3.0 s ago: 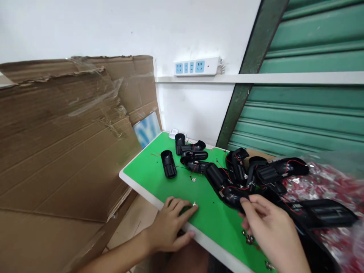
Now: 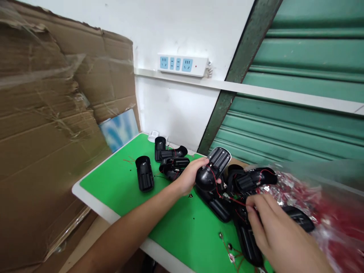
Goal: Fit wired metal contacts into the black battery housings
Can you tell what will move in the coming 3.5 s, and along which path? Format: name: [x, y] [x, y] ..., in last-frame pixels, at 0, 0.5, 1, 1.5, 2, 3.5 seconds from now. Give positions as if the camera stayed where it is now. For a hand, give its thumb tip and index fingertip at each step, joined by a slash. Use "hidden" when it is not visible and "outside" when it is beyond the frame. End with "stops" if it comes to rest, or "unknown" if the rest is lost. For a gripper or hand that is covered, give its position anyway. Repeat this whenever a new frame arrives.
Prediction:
black battery housing with wires: [213, 168] [217, 171] [222, 175] [222, 181] [223, 181] [230, 182]
left hand: [212, 159]/[212, 166] [210, 163]/[220, 177] [214, 166]/[222, 181] [217, 172]/[216, 182] [219, 174]/[217, 186] [229, 189]/[225, 179]
right hand: [248, 205]/[247, 208] [243, 183]/[241, 184] [233, 172]/[230, 173] [236, 186]/[233, 184] [235, 188]/[231, 186] [230, 188]/[235, 167]

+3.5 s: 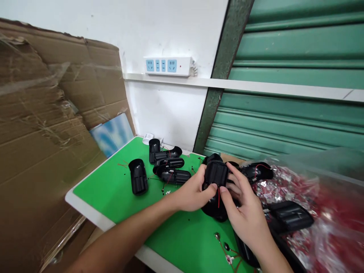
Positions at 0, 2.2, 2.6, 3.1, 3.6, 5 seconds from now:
black battery housing with wires: [216, 212] [216, 212] [205, 197] [198, 204] [220, 197] [230, 179]
right hand: [222, 185]/[226, 164] [222, 187]/[214, 183] [200, 199]/[201, 194] [204, 207]/[204, 211] [223, 206]/[221, 204] [259, 176]/[256, 167]

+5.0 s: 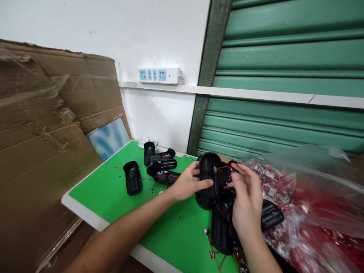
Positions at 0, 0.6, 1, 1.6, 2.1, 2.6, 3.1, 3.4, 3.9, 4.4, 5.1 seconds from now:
black battery housing with wires: [214, 176] [208, 174] [212, 183] [205, 181] [203, 181] [206, 181] [205, 183] [205, 184] [208, 182] stops
left hand: [217, 185]/[208, 168] [191, 160]/[207, 169] [212, 172]/[218, 179] [204, 168]/[213, 173] [203, 169]/[209, 177] [204, 170]/[205, 180] [203, 170]/[206, 179] [204, 171]/[210, 177] [206, 175]/[212, 176] [208, 175]/[215, 175] [210, 181]/[216, 173]
right hand: [236, 171]/[237, 165] [231, 170]/[230, 169] [225, 172]/[226, 174] [215, 179]/[217, 175] [209, 181]/[215, 166] [211, 182]/[216, 168] [211, 182]/[212, 171] [210, 184]/[208, 173] [212, 186]/[207, 178] [213, 183]/[213, 177] [212, 180]/[219, 162]

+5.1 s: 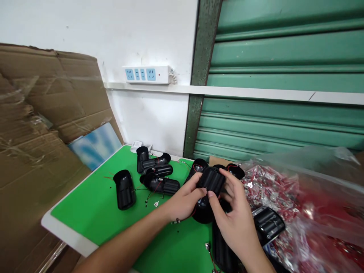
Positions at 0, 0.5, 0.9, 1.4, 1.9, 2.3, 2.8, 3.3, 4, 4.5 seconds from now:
left hand: [209, 190]/[214, 179] [206, 185]/[215, 175] [203, 181]/[212, 169] [204, 181]/[212, 170] [204, 181]/[213, 171] [205, 182]/[213, 172] [204, 182]/[214, 172] [206, 191]/[213, 174] [206, 192]/[214, 177] [209, 189]/[213, 175]
right hand: [211, 189]/[217, 169] [207, 192]/[207, 190] [209, 189]/[207, 188] [209, 188]/[208, 186] [209, 188]/[208, 187] [210, 188]/[209, 187] [211, 189]/[208, 187] [211, 193]/[207, 191] [213, 190]/[218, 167] [212, 191]/[218, 167]

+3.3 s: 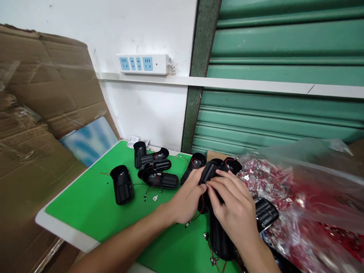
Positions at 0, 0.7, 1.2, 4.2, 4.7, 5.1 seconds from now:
black battery housing with wires: [220, 235] [220, 235] [220, 235] [220, 235] [214, 228] [209, 224]
right hand: [210, 186]/[207, 184] [213, 183]/[217, 160] [212, 184]/[218, 160] [207, 246]/[230, 254] [210, 248]/[232, 236] unknown

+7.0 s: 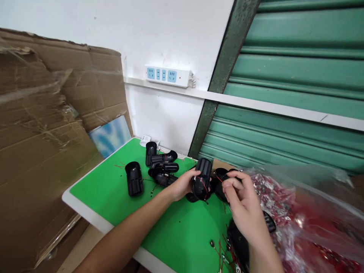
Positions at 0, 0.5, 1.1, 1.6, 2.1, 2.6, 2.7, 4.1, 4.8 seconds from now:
black battery housing with wires: [202, 178] [199, 184] [196, 177] [195, 176] [193, 172] [203, 186] [204, 185] [224, 200] [222, 193]
black battery housing with wires: [267, 222] [267, 222] [251, 222] [239, 222] [225, 187] hidden hidden hidden hidden
black battery housing with wires: [240, 241] [240, 241] [240, 241] [220, 235] [194, 201] hidden hidden hidden hidden
left hand: [202, 173]/[210, 173] [214, 184]/[211, 182] [209, 174]/[206, 173] [206, 171]/[205, 173] [204, 169]/[203, 170] [218, 185]/[214, 184] [217, 182]/[213, 183] [206, 171]/[224, 189] [230, 215]/[220, 179]
right hand: [226, 181]/[226, 176] [218, 192]/[218, 187] [239, 217]/[248, 203] [222, 244]/[218, 219] [201, 209]/[191, 194] [219, 192]/[217, 187] [220, 186]/[218, 187] [245, 196]/[242, 192] [242, 200]/[233, 184]

